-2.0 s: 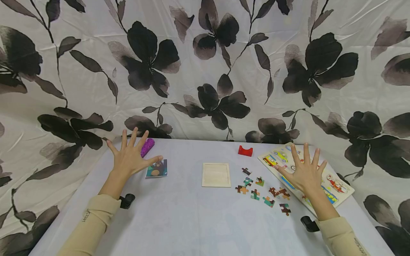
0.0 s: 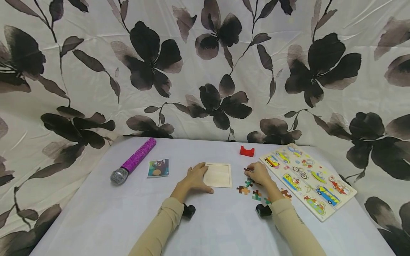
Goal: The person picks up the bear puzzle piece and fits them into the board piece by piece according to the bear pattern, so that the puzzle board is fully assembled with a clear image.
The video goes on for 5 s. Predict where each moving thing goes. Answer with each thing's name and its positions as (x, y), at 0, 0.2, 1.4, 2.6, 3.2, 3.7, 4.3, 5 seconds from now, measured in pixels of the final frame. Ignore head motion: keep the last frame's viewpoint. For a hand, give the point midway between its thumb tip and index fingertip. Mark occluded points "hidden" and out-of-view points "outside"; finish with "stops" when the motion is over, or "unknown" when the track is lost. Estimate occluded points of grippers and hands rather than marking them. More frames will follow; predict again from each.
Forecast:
dark purple-brown puzzle piece: (247, 170) (248, 167) (230, 162) (225, 168) stops
right hand: (240, 169) (239, 166) (225, 159) (217, 168) (221, 167) (251, 177) (254, 181) (254, 173)

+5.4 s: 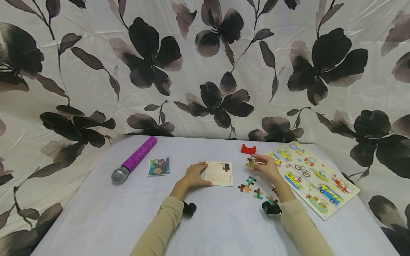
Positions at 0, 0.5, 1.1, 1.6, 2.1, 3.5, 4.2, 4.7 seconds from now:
lime green and brown puzzle piece: (250, 162) (237, 159) (223, 165) (211, 165) stops
right hand: (246, 160) (232, 156) (218, 161) (205, 163) (204, 168) (204, 167) (245, 173) (244, 176)

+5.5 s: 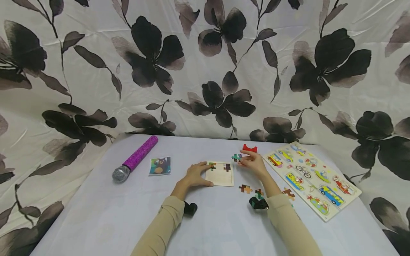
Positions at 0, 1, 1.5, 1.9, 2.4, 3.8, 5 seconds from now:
teal and blue puzzle piece: (237, 158) (228, 167) (228, 176) stops
emerald green and brown puzzle piece: (259, 193) (259, 193) hidden hidden hidden (259, 193) (245, 160)
right hand: (234, 156) (224, 165) (223, 175) (222, 177) (221, 180) (246, 191) (241, 157)

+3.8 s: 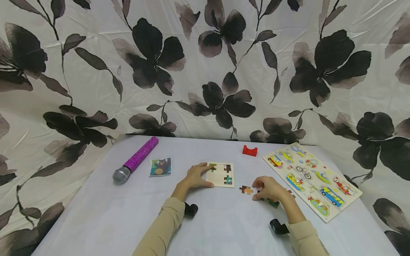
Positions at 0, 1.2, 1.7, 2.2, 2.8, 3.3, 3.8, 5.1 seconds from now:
emerald green and brown puzzle piece: (259, 193) (246, 161) (237, 159) (232, 158) (232, 159) (223, 157) (214, 170) (211, 172)
right hand: (246, 192) (241, 158) (232, 157) (229, 157) (226, 155) (219, 156) (211, 165) (205, 174)

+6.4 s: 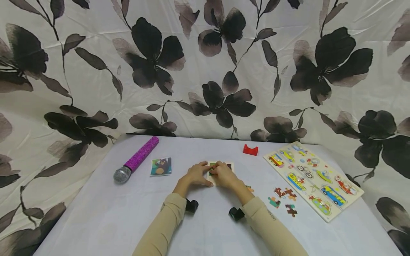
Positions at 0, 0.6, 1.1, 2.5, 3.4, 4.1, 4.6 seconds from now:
orange and brown puzzle piece: (250, 189) (250, 189) hidden (246, 189) (244, 163) (234, 161) (231, 161)
right hand: (205, 173) (205, 173) (209, 168) (239, 188) (241, 160) (232, 158) (224, 158)

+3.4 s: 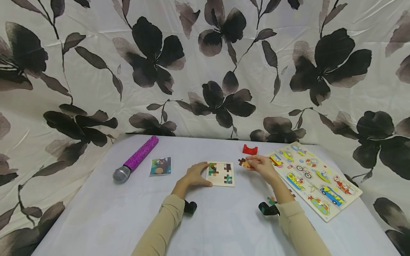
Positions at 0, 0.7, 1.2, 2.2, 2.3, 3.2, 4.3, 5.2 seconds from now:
orange and brown puzzle piece: (244, 163) (234, 160) (231, 161) (218, 178) (218, 178) (220, 178) stops
right hand: (240, 159) (232, 158) (223, 158) (216, 177) (215, 177) (219, 180) (223, 180) (222, 183)

